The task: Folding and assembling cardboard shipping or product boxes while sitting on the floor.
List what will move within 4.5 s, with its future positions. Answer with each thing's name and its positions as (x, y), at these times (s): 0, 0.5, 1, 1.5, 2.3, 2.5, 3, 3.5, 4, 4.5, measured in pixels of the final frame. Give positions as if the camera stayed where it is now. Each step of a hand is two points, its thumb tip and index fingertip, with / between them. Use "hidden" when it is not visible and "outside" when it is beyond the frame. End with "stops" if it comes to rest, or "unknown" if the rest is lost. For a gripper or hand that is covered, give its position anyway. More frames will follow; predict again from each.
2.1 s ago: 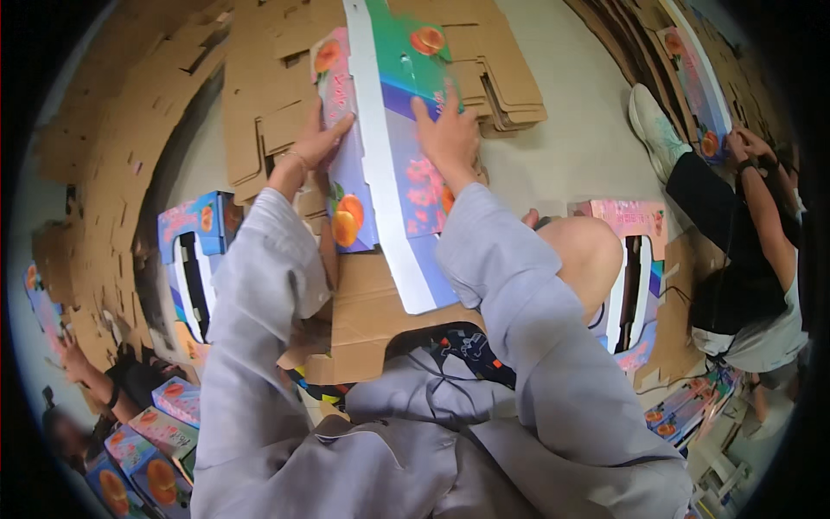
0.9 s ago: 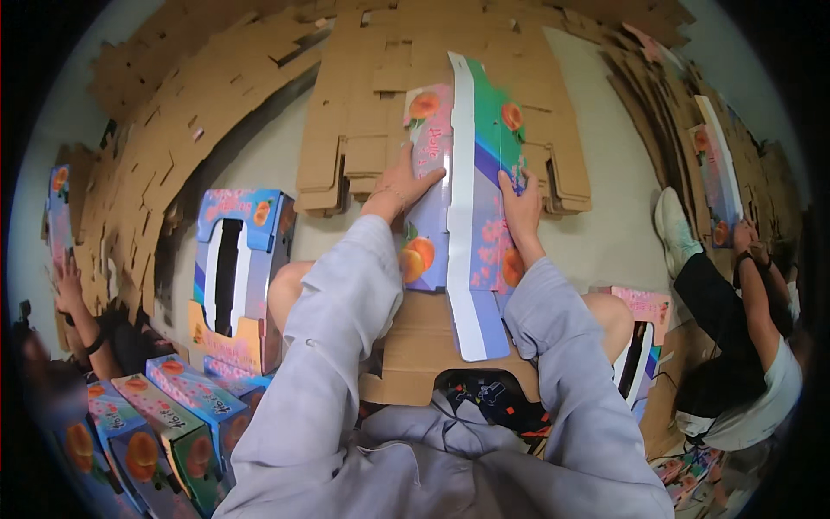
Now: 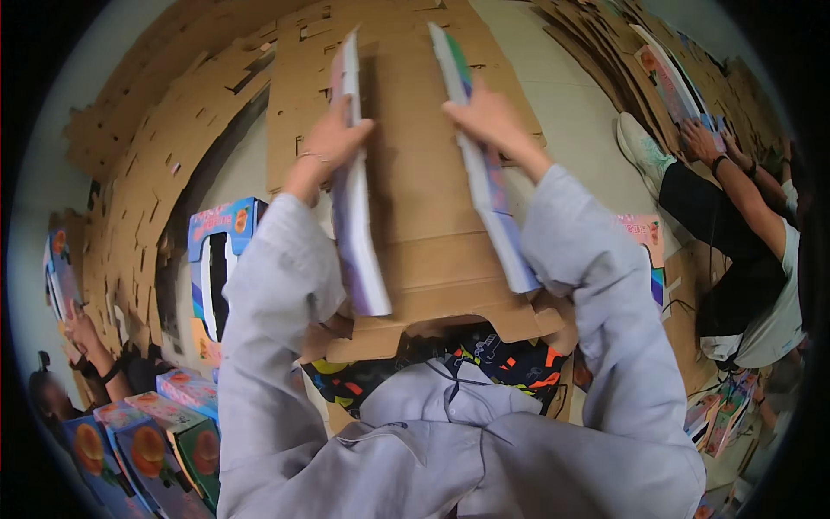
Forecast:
peach-print cardboard box blank: (415, 182) (402, 108) outside (415, 37) (540, 22) (373, 7) (329, 56) (329, 56) (260, 94) (282, 84)
left hand: (364, 125)/(346, 98) (254, 93)/(249, 105) (93, 137)/(104, 125) (293, 165)/(297, 154) (306, 209)/(311, 200) (321, 219)/(325, 212) (316, 226)/(313, 211) (321, 228)/(319, 212) (329, 225)/(326, 211) (329, 224)/(310, 179)
right hand: (455, 108)/(484, 82) (546, 54)/(550, 53) outside unknown

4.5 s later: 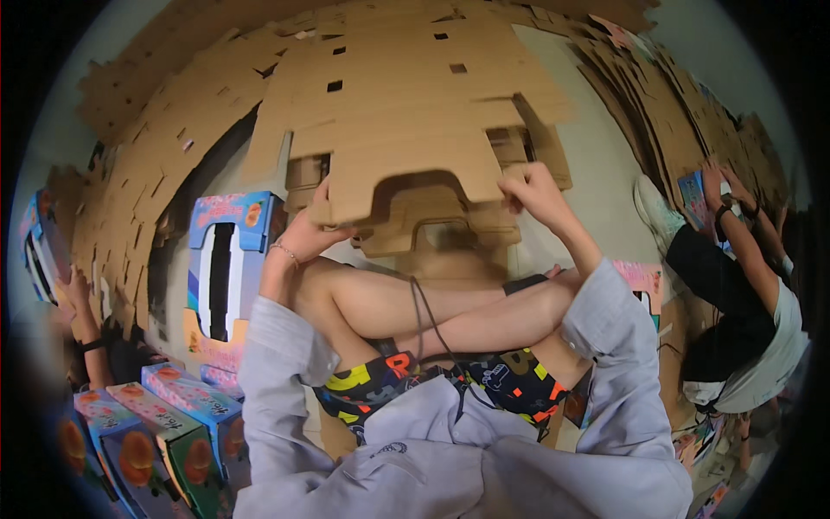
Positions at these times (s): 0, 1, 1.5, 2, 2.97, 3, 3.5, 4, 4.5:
peach-print cardboard box blank: (396, 84) (456, 111) (384, 102) (417, 67) (459, 137) (462, 137) (446, 149) (430, 154) (437, 150)
left hand: (352, 234)/(337, 184) (348, 194)/(329, 201) (356, 153)/(346, 151) (361, 153)/(351, 144) (378, 163)/(362, 139) (373, 158)/(356, 133) (414, 143)/(399, 130) (422, 195)/(412, 172) (424, 194)/(414, 166)
right hand: (501, 176)/(507, 191) (516, 179)/(494, 165) (460, 135)/(465, 126) (458, 141)/(468, 130) (469, 167)/(491, 124) (471, 164)/(496, 119) (475, 133)/(507, 101) (461, 190)/(472, 178) (461, 191)/(477, 172)

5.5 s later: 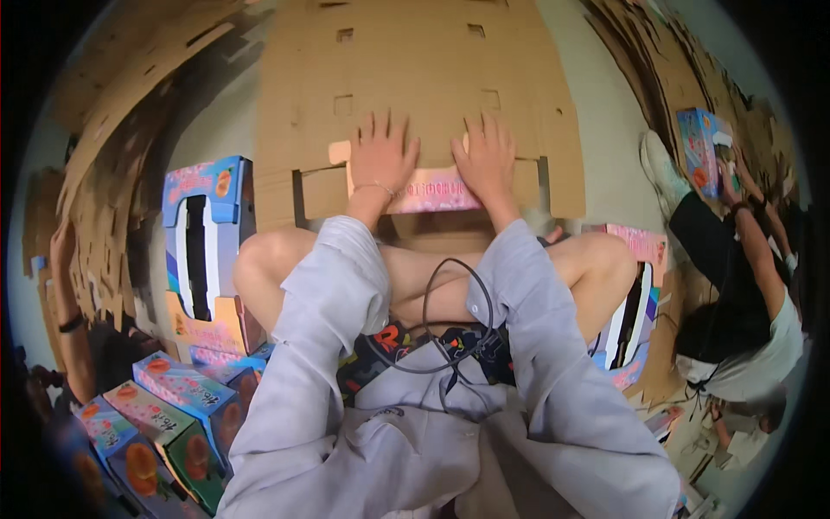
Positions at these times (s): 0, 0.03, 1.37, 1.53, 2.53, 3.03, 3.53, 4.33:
peach-print cardboard box blank: (415, 84) (416, 85) (419, 88) (421, 84) (429, 66) (430, 52) (423, 72) (449, 70)
left hand: (416, 145)/(403, 116) (416, 143)/(403, 115) (231, 163)/(233, 138) (249, 153)/(249, 124) (293, 102)/(266, 91) (347, 116)/(320, 76) (206, 105)/(232, 88) (284, 103)/(314, 109)
right hand: (457, 144)/(470, 117) (457, 143)/(470, 117) (589, 131)/(581, 129) (597, 129)/(585, 126) (569, 102)/(570, 81) (514, 123)/(542, 63) (635, 92)/(610, 80) (611, 115)/(583, 110)

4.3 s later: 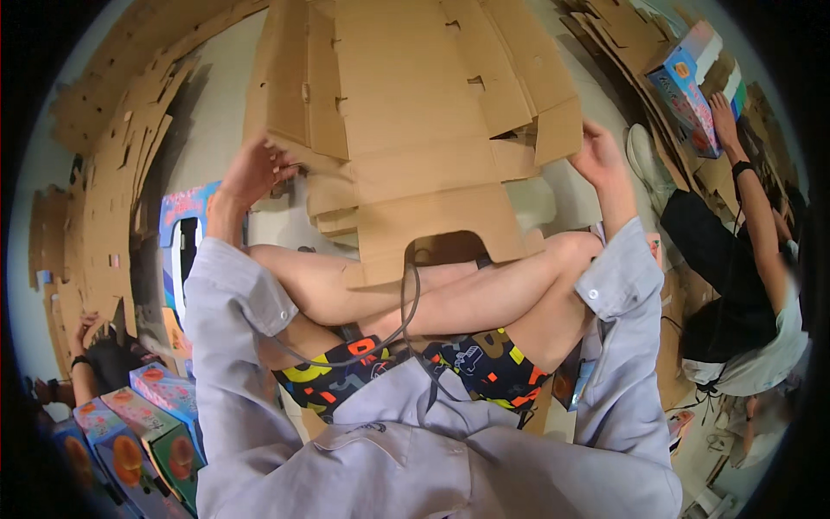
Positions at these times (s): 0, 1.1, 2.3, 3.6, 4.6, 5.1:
peach-print cardboard box blank: (409, 84) (402, 104) (406, 68) (415, 77) (422, 63) (429, 21)
left hand: (259, 129)/(288, 133) (371, 164)/(362, 170) (375, 156)/(383, 145) (299, 141)/(312, 140) (305, 149)/(302, 137) (314, 142)/(323, 137)
right hand: (582, 111)/(555, 110) (488, 151)/(491, 166) (506, 153)/(481, 149) (454, 185)/(440, 180) (449, 188)/(426, 189) (475, 165)/(444, 160)

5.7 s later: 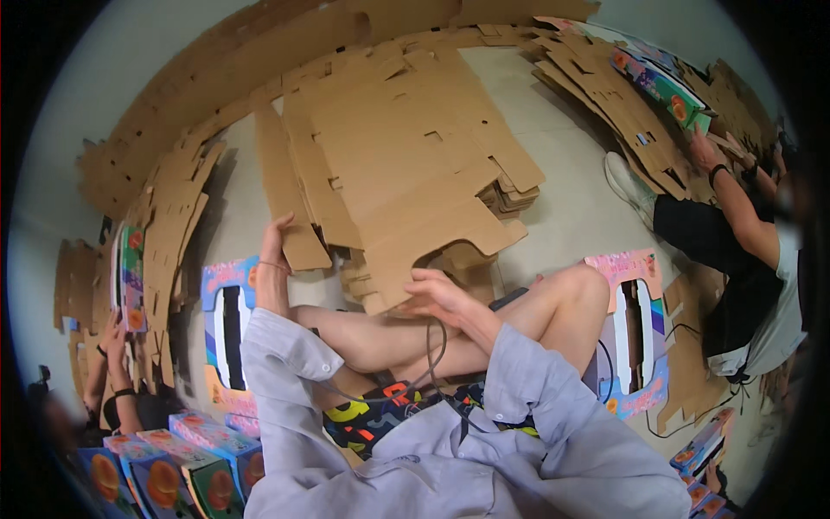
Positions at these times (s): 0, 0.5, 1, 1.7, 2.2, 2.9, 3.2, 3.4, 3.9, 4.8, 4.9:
peach-print cardboard box blank: (389, 149) (396, 165) (396, 168) (395, 170) (396, 170) (403, 163) (400, 149) (405, 143) (414, 144) (616, 22) (615, 26)
left hand: (289, 213)/(301, 214) (302, 194)/(300, 185) (323, 208)/(298, 208) (299, 212)/(297, 215) (288, 202)/(301, 219) (290, 207)/(300, 211) (294, 211)/(306, 203) (301, 207)/(318, 194) (307, 221)/(318, 216) (566, 17)/(558, 22) (559, 47)/(544, 40)
right hand: (407, 277)/(397, 276) (484, 219)/(482, 212) (494, 250)/(495, 225) (488, 270)/(486, 256) (487, 269)/(492, 260) (485, 264)/(496, 259) (506, 204)/(484, 216) (502, 198)/(462, 204) (400, 236)/(391, 233) (703, 85)/(678, 69) (697, 97)/(675, 85)

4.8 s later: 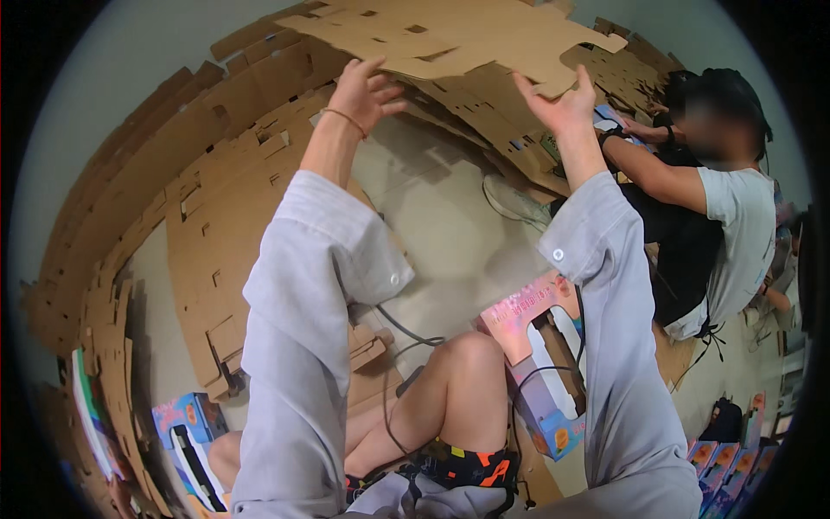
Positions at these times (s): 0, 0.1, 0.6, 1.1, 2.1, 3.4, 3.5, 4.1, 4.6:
peach-print cardboard box blank: (454, 32) (458, 36) (439, 115) stops
peach-print cardboard box blank: (246, 234) (246, 234) (246, 234) (211, 312) (223, 349) (204, 345) (198, 366) (228, 310) (240, 303)
left hand: (378, 61)/(379, 66) (377, 102)/(369, 94) (245, 360)/(235, 349) (289, 390)/(264, 360) (248, 384)/(242, 366) (220, 369)/(223, 379) (198, 374)/(208, 385) (252, 339)/(223, 323) (250, 309)/(235, 297)
right hand: (571, 65)/(536, 58) (568, 80)/(540, 76) (344, 264)/(358, 257) (352, 345)/(342, 305) (344, 359)/(345, 321) (334, 318)/(336, 305) (342, 329)/(344, 316) (307, 284)/(312, 255) (294, 271)/(296, 262)

